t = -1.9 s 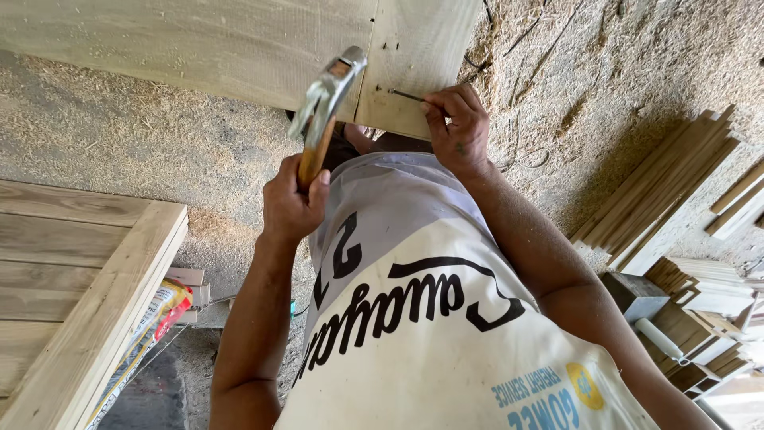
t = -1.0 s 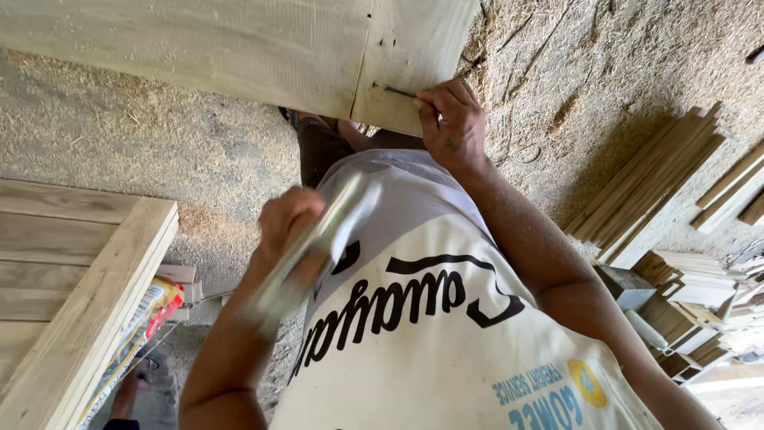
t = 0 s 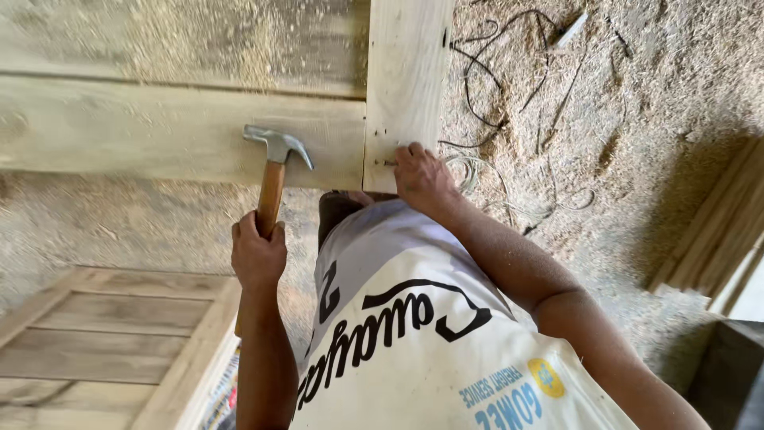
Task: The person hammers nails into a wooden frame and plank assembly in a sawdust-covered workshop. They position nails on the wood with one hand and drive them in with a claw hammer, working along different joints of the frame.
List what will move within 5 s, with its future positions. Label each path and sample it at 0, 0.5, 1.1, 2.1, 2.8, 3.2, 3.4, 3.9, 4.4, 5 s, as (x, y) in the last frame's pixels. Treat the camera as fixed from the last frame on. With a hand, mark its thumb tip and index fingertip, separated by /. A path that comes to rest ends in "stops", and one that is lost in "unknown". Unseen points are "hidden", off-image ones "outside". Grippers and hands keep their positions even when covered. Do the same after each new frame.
claw hammer with wooden handle: (271, 191) (246, 177) (265, 102) (308, 28) (316, 23) outside outside outside outside outside
large metal nail: (393, 162) (399, 106) (391, 48) (382, 52) (385, 52) outside outside outside outside outside
left hand: (280, 224)/(255, 211) (236, 204)/(217, 185) (254, 135)/(246, 124) (284, 50)/(272, 44) (289, 42)/(268, 41) (252, 2)/(237, 13) (255, 1)/(241, 14) outside outside outside
right hand: (398, 168)/(399, 160) (409, 111)/(401, 102) (406, 53)/(402, 45) (391, 59)/(392, 48) (398, 63)/(398, 51) outside outside outside outside outside

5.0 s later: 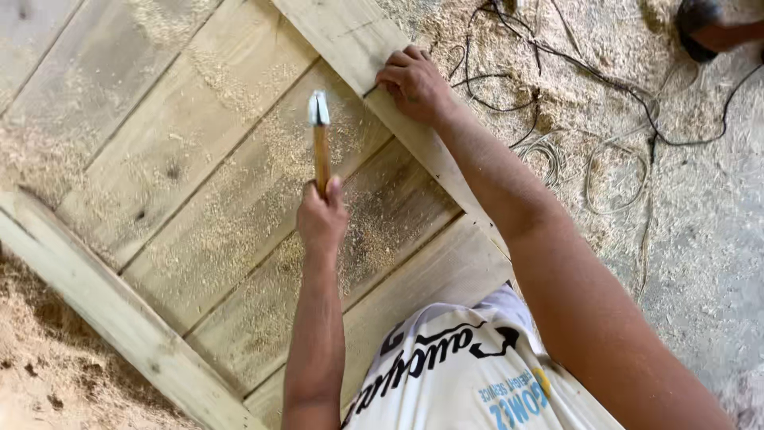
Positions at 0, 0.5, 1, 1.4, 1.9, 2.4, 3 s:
claw hammer with wooden handle: (321, 153) (297, 188) (283, 204) (352, 339) (307, 416) (252, 429) (190, 400)
large metal nail: (370, 91) (381, 167) (391, 240) (418, 254) (371, 292) (254, 336) (233, 332)
left hand: (334, 182)/(329, 195) (314, 183)/(295, 175) (321, 176)/(304, 171) (369, 303)/(357, 301) outside outside outside
right hand: (382, 82)/(378, 82) (380, 224)/(377, 224) (401, 246)/(399, 240) (427, 260)/(422, 245) (383, 297)/(378, 291) (263, 331)/(255, 330) (245, 326)/(237, 327)

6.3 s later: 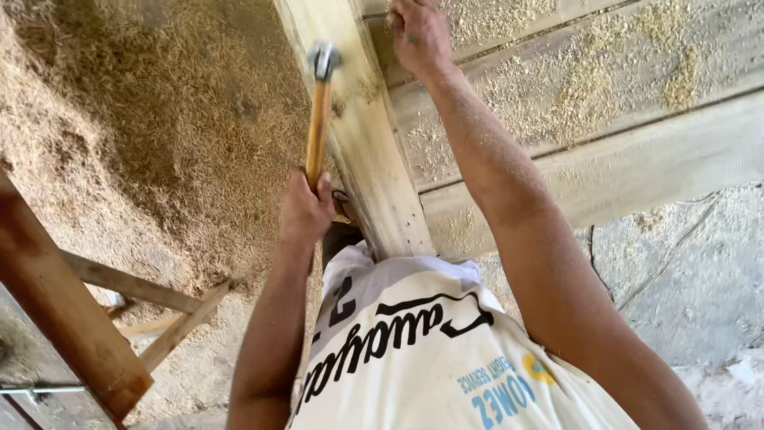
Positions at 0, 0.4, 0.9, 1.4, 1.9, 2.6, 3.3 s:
claw hammer with wooden handle: (318, 125) (324, 142) (275, 219) (180, 126) (200, 1) outside outside
large metal nail: hidden (375, 66) (397, 66) outside outside outside outside
left hand: (324, 179)/(310, 178) (323, 192)/(309, 190) (260, 246)/(259, 249) (179, 174)/(183, 187) (183, 47)/(173, 26) outside outside

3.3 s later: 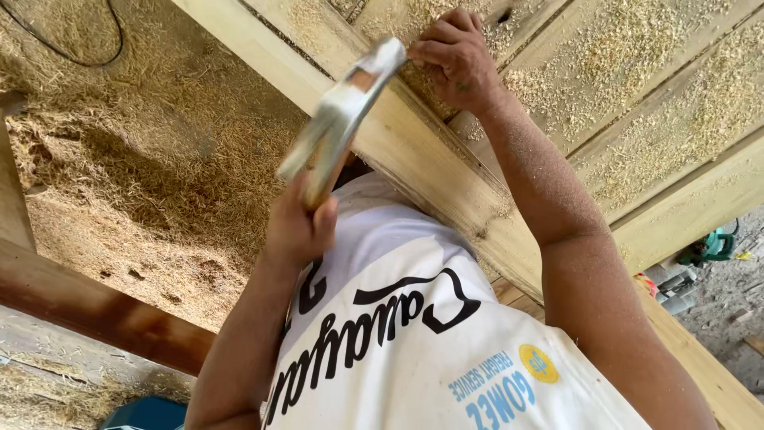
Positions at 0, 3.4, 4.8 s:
claw hammer with wooden handle: (332, 143) (255, 99) (73, 25)
large metal nail: (406, 60) outside outside
left hand: (335, 183)/(319, 173) (272, 147)/(261, 152) (79, 90)/(94, 105)
right hand: (420, 53)/(411, 56) outside outside

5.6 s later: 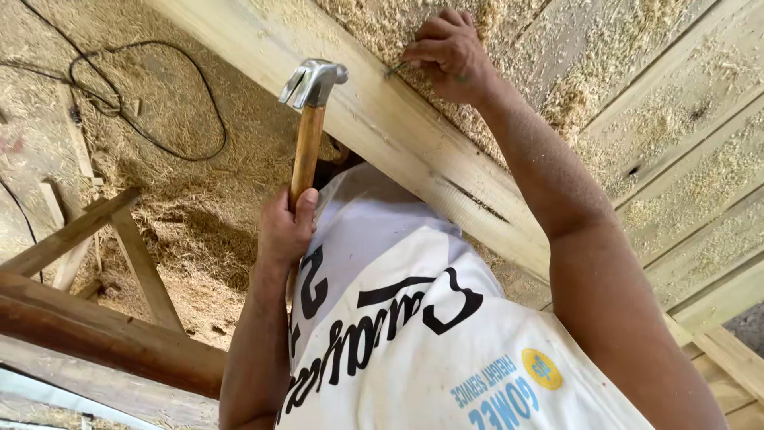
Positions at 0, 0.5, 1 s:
claw hammer with wooden handle: (308, 137) (343, 147) (352, 137)
left hand: (310, 193)/(306, 204) (344, 185)/(332, 182) (347, 180)/(327, 180)

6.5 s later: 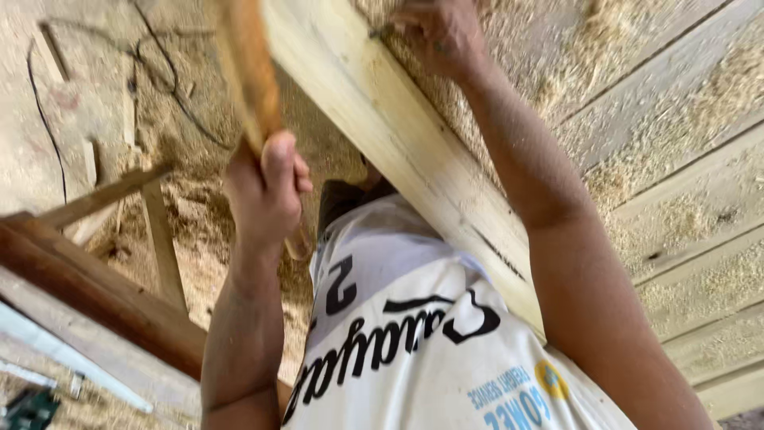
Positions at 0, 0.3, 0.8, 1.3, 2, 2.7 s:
claw hammer with wooden handle: (251, 72) (328, 96) (301, 129) (244, 78) (194, 137) (207, 3)
large metal nail: (382, 31) (385, 26) (373, 89) outside outside outside
left hand: (281, 151)/(301, 164) (327, 150)/(323, 159) (301, 172)/(297, 180) (230, 120)/(228, 126) (218, 71)/(218, 64) (212, 58)/(208, 77)
right hand: (399, 21)/(394, 26) (397, 20)/(396, 23) (391, 81)/(386, 75) outside outside outside

